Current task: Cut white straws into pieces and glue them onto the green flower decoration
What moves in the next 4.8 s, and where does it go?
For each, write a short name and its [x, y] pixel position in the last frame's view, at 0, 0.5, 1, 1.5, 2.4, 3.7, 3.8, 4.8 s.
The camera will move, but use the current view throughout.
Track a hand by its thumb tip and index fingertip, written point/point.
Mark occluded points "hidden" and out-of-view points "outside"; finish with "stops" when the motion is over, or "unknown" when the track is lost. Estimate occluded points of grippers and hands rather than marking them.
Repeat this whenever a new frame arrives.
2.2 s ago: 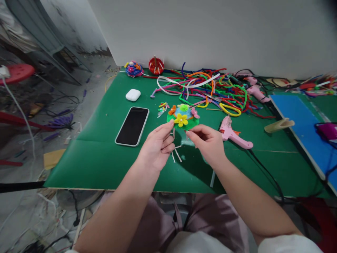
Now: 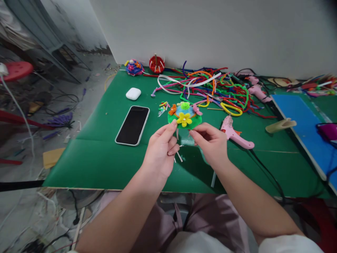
left hand: [180, 122]/[174, 129] [180, 123]/[175, 129] [180, 122]/[174, 130] [178, 122]/[172, 128] [173, 122]/[170, 129] [176, 120]/[167, 129] [173, 116]/[169, 127] [186, 124]/[175, 132]
right hand: [190, 132]/[190, 133] [191, 132]/[192, 135] [191, 132]/[191, 135] [190, 131]/[189, 132] [186, 133]/[186, 132] [195, 124]/[203, 134] [196, 124]/[203, 134] [194, 124]/[198, 132]

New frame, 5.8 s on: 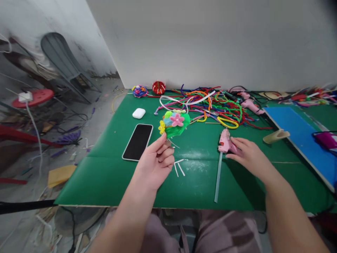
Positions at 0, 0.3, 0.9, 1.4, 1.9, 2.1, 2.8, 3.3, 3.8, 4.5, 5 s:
green flower decoration: [175, 124] [174, 118] [183, 124] [187, 126] [188, 126] stops
pink hot glue gun: [226, 143] [227, 144] [210, 179] [209, 177] [210, 178] [209, 178] [211, 178] [212, 179] [213, 179] [218, 181] [214, 183]
left hand: [166, 134]/[160, 146] [164, 135]/[160, 147] [172, 136]/[166, 148] [177, 138]/[168, 153] [179, 138]/[169, 153] stops
right hand: [226, 153]/[227, 139] [227, 151]/[230, 143] [218, 173]/[213, 164] [217, 174]/[213, 165] [217, 176]/[214, 167] [216, 176]/[213, 166] [218, 175]/[214, 167] [219, 175]/[215, 168] [220, 176]/[216, 167] [223, 178]/[219, 165] [219, 178]/[215, 165]

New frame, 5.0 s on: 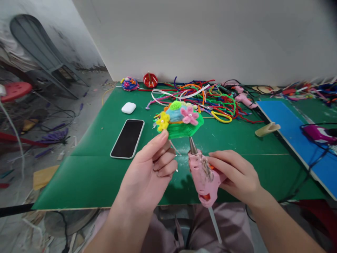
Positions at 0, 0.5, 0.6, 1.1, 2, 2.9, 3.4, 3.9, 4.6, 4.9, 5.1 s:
green flower decoration: [180, 119] [180, 120] [180, 120] [157, 111] [144, 108] [147, 110] [152, 112] [154, 112] stops
pink hot glue gun: [205, 179] [207, 177] [212, 174] [219, 147] [217, 140] stops
short white straw piece: hidden hidden hidden [169, 159] [167, 160] [167, 150] [169, 145] [176, 151] [174, 142] [176, 141] [176, 144]
left hand: [167, 134]/[155, 150] [168, 135]/[156, 150] [167, 135]/[155, 150] [147, 126]/[138, 140] [136, 120]/[133, 133] [142, 121]/[137, 133] [147, 119]/[141, 134] [148, 121]/[142, 134] stops
right hand: [211, 173]/[207, 161] [214, 172]/[209, 161] [218, 168]/[215, 158] [226, 152]/[221, 143] [172, 158]/[173, 158] [176, 149]/[176, 147] [176, 148]/[174, 145] [176, 146]/[181, 141] [177, 144]/[177, 142] [178, 141]/[177, 143] [179, 140]/[180, 144]

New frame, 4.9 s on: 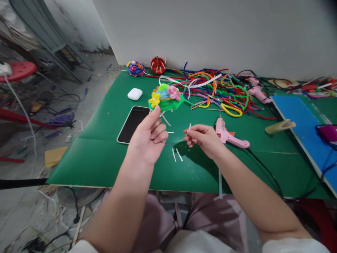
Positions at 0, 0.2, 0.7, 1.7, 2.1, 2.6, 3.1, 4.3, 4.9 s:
green flower decoration: [166, 97] [167, 98] [167, 98] [185, 107] [185, 107] [185, 107] [186, 108] hidden [190, 112]
short white straw piece: [189, 129] [189, 132] [183, 133] [206, 120] [205, 120] [205, 121] [204, 122] [206, 127] [207, 126]
left hand: [160, 106]/[152, 122] [162, 106]/[153, 122] [161, 106]/[152, 122] [180, 116]/[169, 127] stops
right hand: [187, 131]/[185, 132] [188, 130]/[188, 134] [186, 133]/[188, 132] [198, 125]/[199, 128] [197, 126]/[198, 129] [196, 126]/[198, 129] [196, 126]/[198, 129] [197, 126]/[196, 127] [198, 126]/[198, 126]

